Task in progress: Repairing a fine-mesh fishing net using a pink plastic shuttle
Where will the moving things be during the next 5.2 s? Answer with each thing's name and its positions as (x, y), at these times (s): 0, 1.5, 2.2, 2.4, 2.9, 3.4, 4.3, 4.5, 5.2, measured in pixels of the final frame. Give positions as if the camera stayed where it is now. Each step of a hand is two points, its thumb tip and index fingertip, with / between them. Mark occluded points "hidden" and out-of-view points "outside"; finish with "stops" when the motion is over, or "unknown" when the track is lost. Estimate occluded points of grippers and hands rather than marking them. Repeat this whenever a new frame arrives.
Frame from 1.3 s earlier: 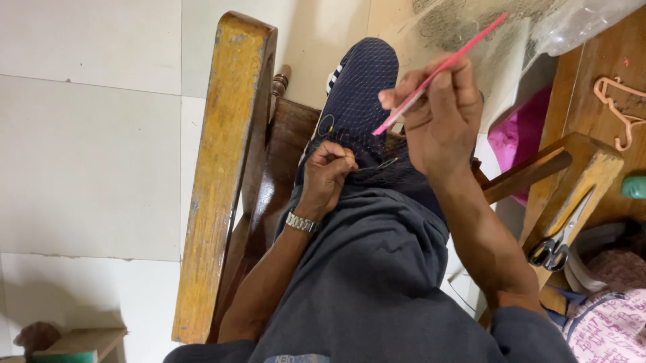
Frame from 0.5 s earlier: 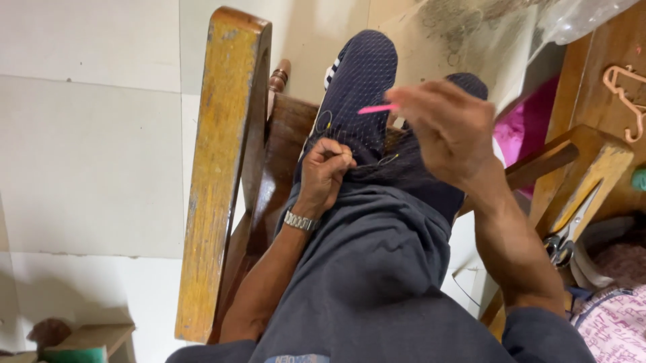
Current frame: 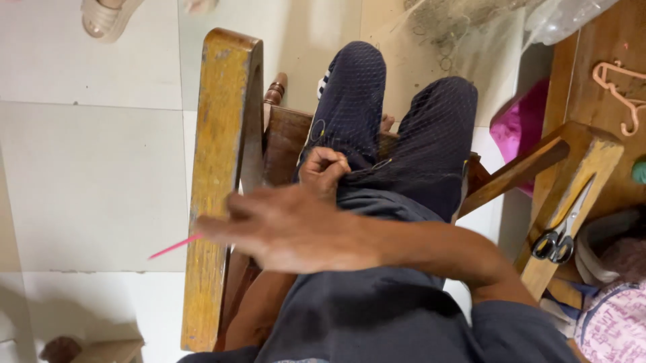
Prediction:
pink plastic netting shuttle: (210, 232) (220, 271) (213, 269) (213, 269) (213, 269) (221, 269) (379, 168) (376, 166) (336, 151)
fine-mesh fishing net: (382, 143) (380, 144) (378, 145) (378, 145) (378, 145) (380, 145) (382, 139) (382, 137) (398, 132)
left hand: (347, 163)/(336, 158) (337, 166)/(325, 162) (336, 165)/(322, 160) (335, 163)/(322, 161) (335, 164)/(321, 162) (337, 163)/(325, 163) (342, 165)/(332, 161) (345, 165)/(334, 161) (348, 160)/(340, 160)
right hand: (236, 227)/(190, 231) (243, 273)/(211, 279) (234, 269)/(206, 276) (234, 271)/(203, 279) (224, 270)/(206, 279) (212, 277)/(214, 274) (369, 168)/(367, 161) (363, 166)/(361, 154) (323, 154)/(317, 155)

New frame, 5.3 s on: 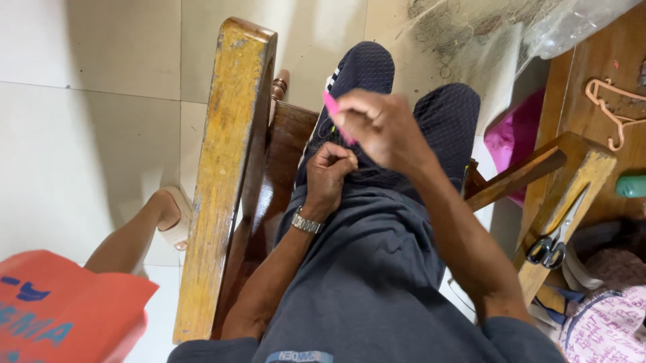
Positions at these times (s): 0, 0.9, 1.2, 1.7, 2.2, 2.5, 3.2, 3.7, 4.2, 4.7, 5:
pink plastic netting shuttle: (339, 119) (411, 116) (417, 132) (389, 150) (335, 176) (285, 304) (264, 326) (279, 332) (365, 295) (341, 276) (269, 277)
fine-mesh fishing net: (419, 129) (382, 146) (382, 141) (379, 133) (384, 133) (389, 142) (385, 145) (387, 144) stops
left hand: (357, 161)/(347, 156) (354, 163)/(343, 157) (354, 163)/(343, 156) (355, 164)/(345, 157) (348, 166)/(344, 158) (352, 165)/(344, 163) (343, 172)/(333, 167) (347, 173)/(337, 168) (354, 156)/(348, 156) (349, 165)/(349, 157) (354, 175)/(347, 153)
right hand: (341, 118)/(338, 125) (394, 124)/(390, 128) (403, 137)/(395, 141) (379, 158)/(374, 154) (327, 194)/(325, 192) (292, 301)/(271, 298) (262, 338)/(235, 332) (275, 352)/(244, 345) (350, 309)/(334, 302) (327, 284)/(303, 270) (268, 278)/(246, 276)

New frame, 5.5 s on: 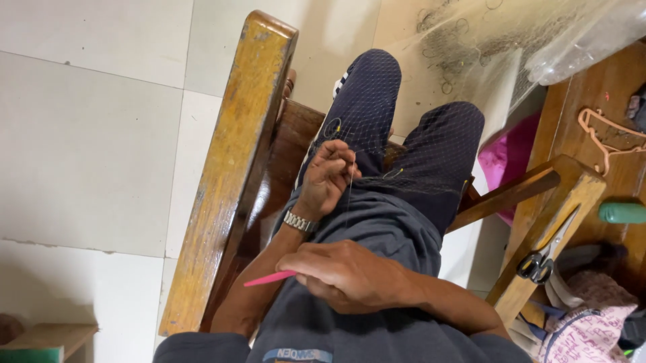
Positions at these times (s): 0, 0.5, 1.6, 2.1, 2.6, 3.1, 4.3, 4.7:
pink plastic netting shuttle: (301, 270) (268, 262) (372, 107) (398, 153) (350, 152) (312, 277) (503, 182) (411, 165)
fine-mesh fishing net: (390, 149) (389, 149) (375, 154) (383, 145) (405, 150) (399, 149) (406, 150) (405, 144)
left hand: (344, 163)/(344, 149) (353, 170)/(344, 151) (349, 158)/(348, 155) (343, 149)/(348, 155) (344, 155)/(344, 160) (341, 151)/(352, 159) (353, 161)/(357, 163) (350, 168)/(356, 169)
right hand: (299, 276)/(279, 270) (271, 265)/(247, 258) (368, 106)/(353, 102) (399, 151)/(392, 152) (349, 157)/(345, 141) (323, 269)/(304, 272) (498, 186)/(490, 176) (401, 166)/(400, 165)

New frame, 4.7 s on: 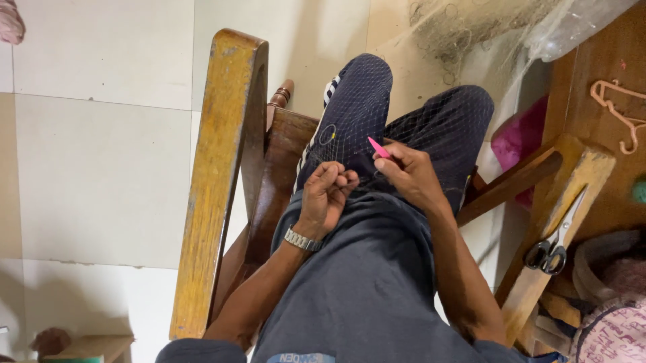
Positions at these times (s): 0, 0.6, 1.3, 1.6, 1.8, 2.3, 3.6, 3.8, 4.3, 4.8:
pink plastic netting shuttle: (387, 156) (444, 208) (331, 261) (325, 266) (326, 264) (353, 261) (399, 143) (392, 144) (347, 165) (351, 152)
fine-mesh fishing net: (386, 137) (387, 144) (392, 142) (393, 144) (395, 145) (393, 146) (371, 136) (366, 137) (400, 127) (401, 134)
left hand: (334, 166)/(340, 167) (346, 162)/(348, 161) (340, 161)/(339, 148) (342, 161)/(341, 147) (346, 166)/(344, 149) (346, 169)/(341, 152) (342, 173)/(341, 152) (341, 174)/(340, 152) (340, 174)/(338, 160) (341, 175)/(339, 167)
right hand: (377, 158)/(376, 157) (434, 209)/(417, 204) (324, 265)/(310, 258) (318, 269)/(304, 263) (319, 268)/(306, 260) (347, 264)/(332, 258) (384, 140)/(383, 148) (372, 145)/(380, 153) (339, 168)/(332, 166) (334, 159)/(331, 156)

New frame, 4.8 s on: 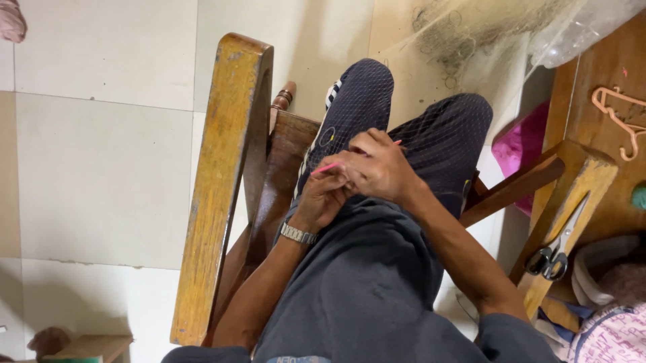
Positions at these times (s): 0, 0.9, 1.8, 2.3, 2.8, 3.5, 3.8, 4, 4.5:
pink plastic netting shuttle: (355, 157) (293, 261) (318, 281) (231, 252) (217, 194) (395, 133) (395, 190) (396, 191) (382, 181)
fine-mesh fishing net: (404, 139) (388, 151) (387, 151) (387, 149) (388, 150) (382, 160) (385, 153) stops
left hand: (344, 179)/(342, 170) (341, 172)/(339, 161) (345, 170)/(336, 169) (348, 177)/(336, 169) (353, 180)/(338, 173) (355, 186)/(342, 182) (355, 181)/(345, 174) stops
right hand: (338, 164)/(334, 160) (287, 278)/(273, 273) (323, 281)/(299, 279) (230, 251)/(203, 249) (212, 194)/(193, 185) (387, 130)/(374, 127) (387, 188)/(388, 184) (390, 190)/(390, 185) (376, 181)/(377, 175)

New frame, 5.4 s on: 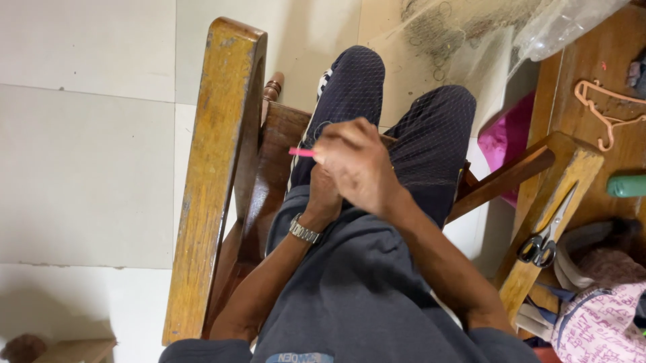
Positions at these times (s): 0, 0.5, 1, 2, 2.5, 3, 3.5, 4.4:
pink plastic netting shuttle: (331, 155) (379, 128) (391, 129) (371, 184) (379, 185) (351, 216) (326, 302) (249, 285)
fine-mesh fishing net: (392, 145) (369, 151) (364, 145) (378, 141) (378, 143) (382, 143) stops
left hand: (356, 170)/(348, 164) (357, 172)/(345, 165) (357, 171)/(345, 165) (356, 172)/(343, 164) (355, 172)/(344, 165) (356, 174)/(346, 167) (356, 179)/(344, 174) (344, 187)/(338, 173)
right hand: (320, 155)/(314, 156) (369, 130)/(362, 136) (377, 142)/(373, 146) (363, 203)/(358, 201) (366, 203)/(357, 202) (354, 240)/(343, 236) (326, 303)/(313, 304) (242, 292)/(224, 284)

